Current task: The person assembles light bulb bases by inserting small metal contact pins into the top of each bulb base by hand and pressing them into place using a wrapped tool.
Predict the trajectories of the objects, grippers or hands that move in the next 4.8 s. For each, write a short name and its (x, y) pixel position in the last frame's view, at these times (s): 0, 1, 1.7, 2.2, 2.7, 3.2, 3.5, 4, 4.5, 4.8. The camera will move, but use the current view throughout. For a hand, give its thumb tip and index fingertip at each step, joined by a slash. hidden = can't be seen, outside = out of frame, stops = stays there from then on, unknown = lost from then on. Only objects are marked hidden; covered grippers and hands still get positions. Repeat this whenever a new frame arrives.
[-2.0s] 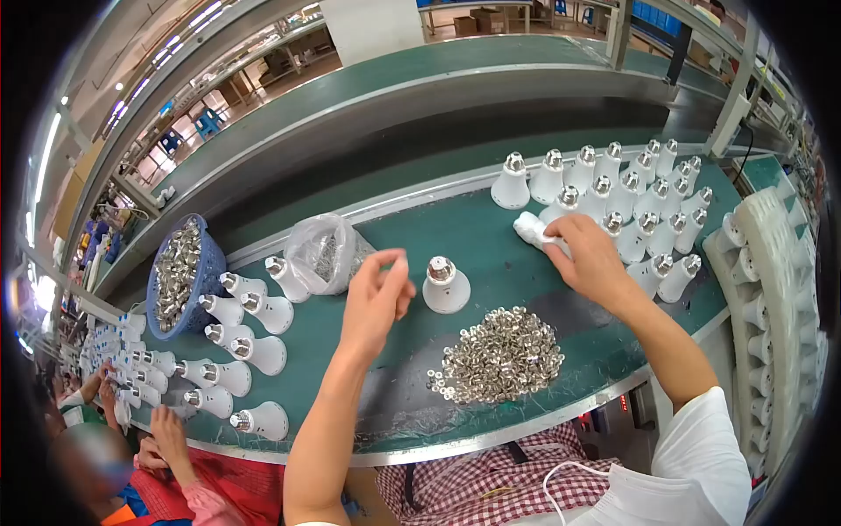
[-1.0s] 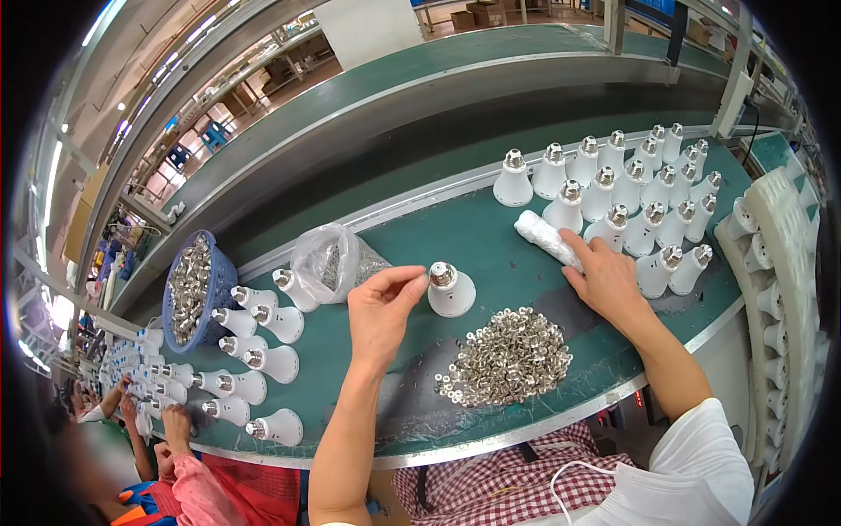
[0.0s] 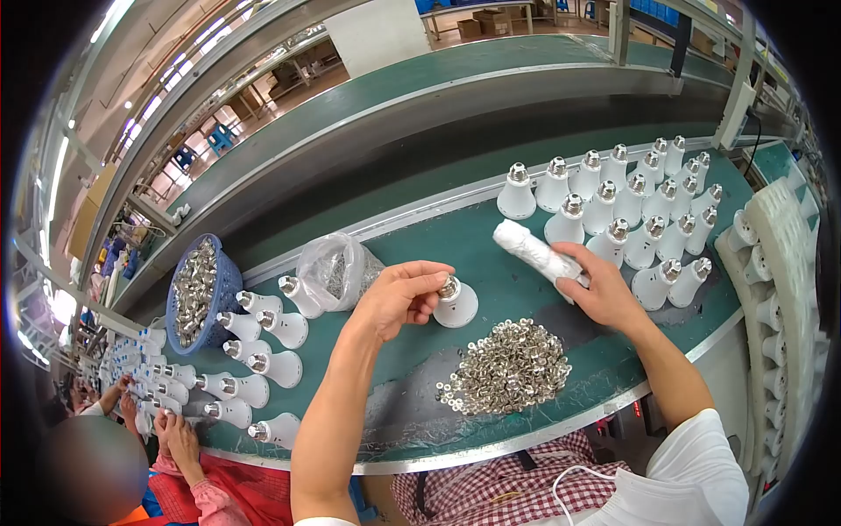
white cloth-wrapped screwdriver: (541, 256) (473, 254) (444, 330) (503, 260) (505, 238) (567, 240) (528, 250) (518, 242) stops
white bulb housing with metal base: (453, 301) (583, 212) stops
white bulb housing with metal base: (301, 296) (301, 296) (301, 296) (298, 291) (292, 305) (449, 295) stops
left hand: (440, 273)/(447, 272) (439, 314)/(425, 283) (361, 359)/(365, 374) (291, 290)/(289, 263) (282, 310)/(274, 272) (444, 291)/(446, 251) (344, 252)/(341, 237) (337, 268)/(335, 265) (336, 269)/(335, 272) (434, 319)/(433, 309)
right hand: (564, 280)/(559, 241) (513, 297)/(486, 257) (470, 345)/(455, 321) (519, 268)/(513, 258) (511, 248)/(510, 241) (573, 255)/(573, 243) (550, 278)/(549, 250) (525, 261)/(515, 234) (492, 282)/(482, 263) (477, 333)/(470, 323)

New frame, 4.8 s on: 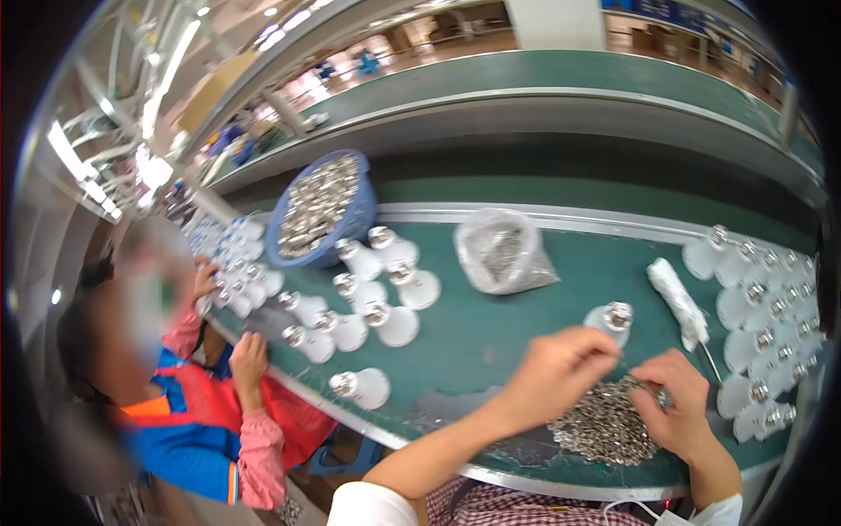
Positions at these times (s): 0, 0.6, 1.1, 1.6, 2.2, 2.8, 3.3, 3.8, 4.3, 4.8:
left hand: (609, 362)/(611, 350) (617, 392)/(630, 362) (584, 167)/(575, 142) (617, 379)/(622, 373) (612, 367)/(616, 363) (617, 371)/(620, 359) (611, 364)/(626, 353) (613, 352)/(613, 351) (616, 351)/(619, 361) (618, 330)/(615, 302)
right hand: (633, 390)/(638, 380) (629, 384)/(636, 385) (677, 342)/(678, 353) (635, 368)/(633, 373) (625, 370)/(632, 363) (627, 361)/(625, 370) (628, 358)/(624, 367) (632, 353)/(630, 361) (630, 355)/(632, 357) (638, 306)/(641, 307)

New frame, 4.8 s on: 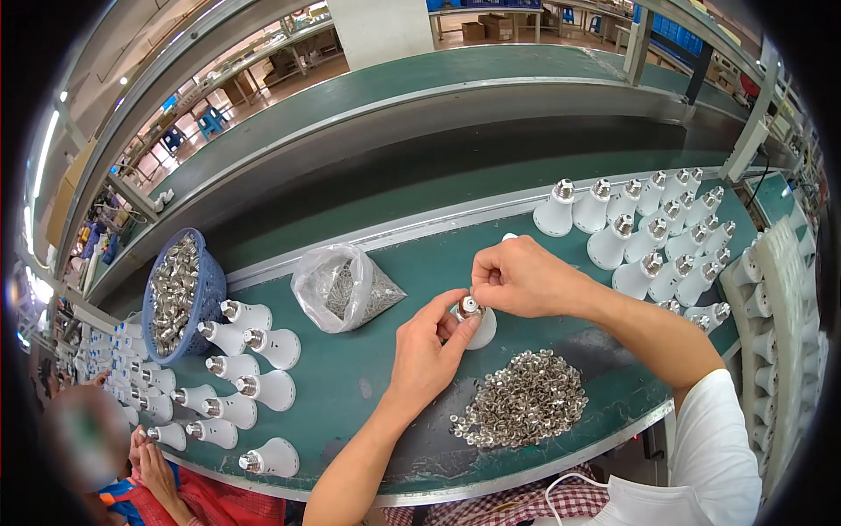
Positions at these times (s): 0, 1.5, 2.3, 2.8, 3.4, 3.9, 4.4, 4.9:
white cloth-wrapped screwdriver: (526, 255) (526, 255) (526, 255) (526, 255) (526, 255) (526, 255) (533, 278) (528, 290)
left hand: (475, 322)/(462, 296) (455, 312)/(455, 310) (455, 381)/(461, 373) (463, 306)/(472, 294) (458, 313)/(471, 294) (473, 308)/(474, 296) (479, 296)/(481, 299) (474, 308)/(476, 301)
right hand: (483, 293)/(490, 292) (573, 291)/(577, 263) (573, 296)/(574, 272) (572, 297)/(573, 272) (573, 297)/(574, 272) (573, 298)/(573, 271) (570, 307)/(552, 284) (577, 321)/(562, 277)

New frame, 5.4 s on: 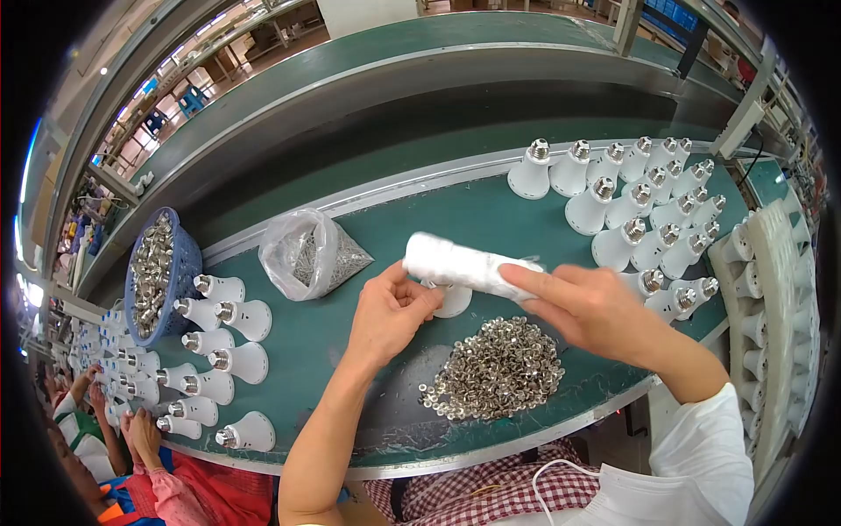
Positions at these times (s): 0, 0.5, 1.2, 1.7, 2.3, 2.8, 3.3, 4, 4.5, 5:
white cloth-wrapped screwdriver: (478, 268) (434, 314) (529, 245) (505, 229) stops
white bulb housing with metal base: (449, 296) (559, 206) stops
white bulb housing with metal base: (248, 433) (248, 433) (261, 424) (432, 291) stops
left hand: (440, 294)/(433, 268) (241, 454)/(199, 452) (268, 426)/(245, 418) (442, 301)/(417, 267) (305, 268)/(309, 262) (303, 259)/(300, 258) (283, 237)/(275, 238) (493, 350)/(493, 335) (500, 342)/(499, 315) (472, 301)/(475, 277)
right hand: (544, 301)/(523, 257) (473, 332)/(453, 331) (554, 273)/(549, 245) (541, 268)/(537, 236) (534, 274)/(530, 249) (534, 277)/(530, 255) (544, 273)/(538, 254) (512, 336)/(514, 331) (520, 314)/(535, 317) (567, 267)/(575, 281)

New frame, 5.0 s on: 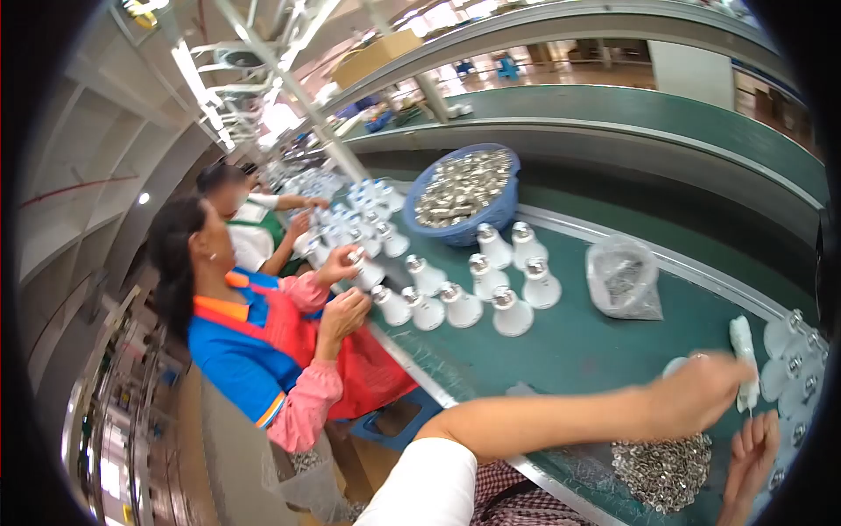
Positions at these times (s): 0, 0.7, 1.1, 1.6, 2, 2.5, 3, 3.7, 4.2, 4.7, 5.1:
left hand: (729, 392)/(743, 378) (711, 430)/(721, 425) (707, 425)/(711, 418) (707, 423)/(715, 417) (711, 429)/(716, 422) (708, 437)/(724, 419) (707, 436)/(725, 418) (708, 424)/(725, 412) (689, 375)/(700, 337) (696, 375)/(701, 350) (696, 374)/(701, 351)
right hand: (763, 418)/(758, 432) (723, 428)/(720, 430) (716, 428)/(723, 422) (712, 431)/(709, 432) (709, 439)/(705, 443) (717, 431)/(709, 435) (721, 430)/(709, 432) (722, 419)/(711, 429) (725, 371)/(723, 375) (713, 362)/(718, 368) (710, 359)/(715, 366)

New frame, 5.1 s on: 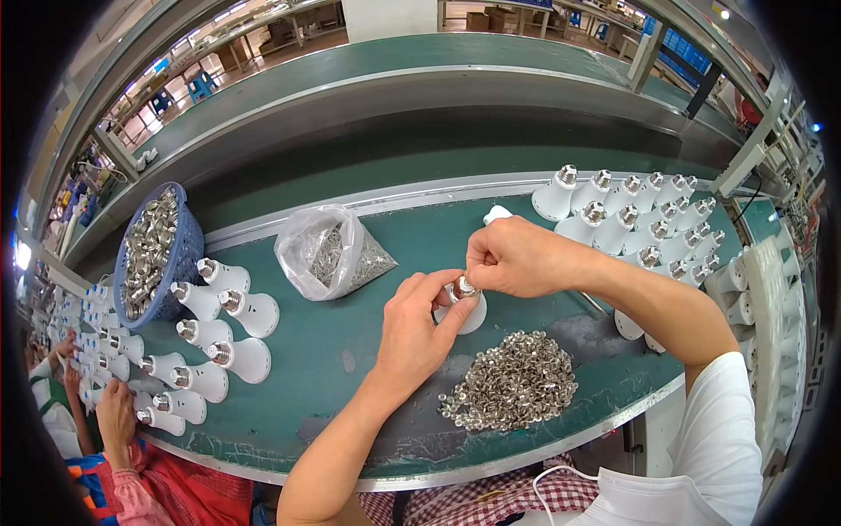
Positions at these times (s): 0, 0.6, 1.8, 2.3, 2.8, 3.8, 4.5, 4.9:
white cloth-wrapped screwdriver: (501, 217) (501, 217) (501, 217) (501, 217) (501, 217) (501, 217) (571, 236) (591, 245)
left hand: (471, 301)/(460, 275) (468, 269)/(475, 271) (457, 375)/(453, 369) (451, 347)/(447, 342) (439, 316)/(436, 311) (466, 284)/(478, 267) (478, 270)/(473, 266) (479, 287)/(478, 280)
right hand: (476, 279)/(490, 280) (521, 266)/(528, 266) (569, 280)/(566, 257) (566, 281)/(564, 255) (560, 282)/(563, 255) (556, 283)/(563, 254) (561, 277)/(559, 243) (568, 286)/(552, 257)

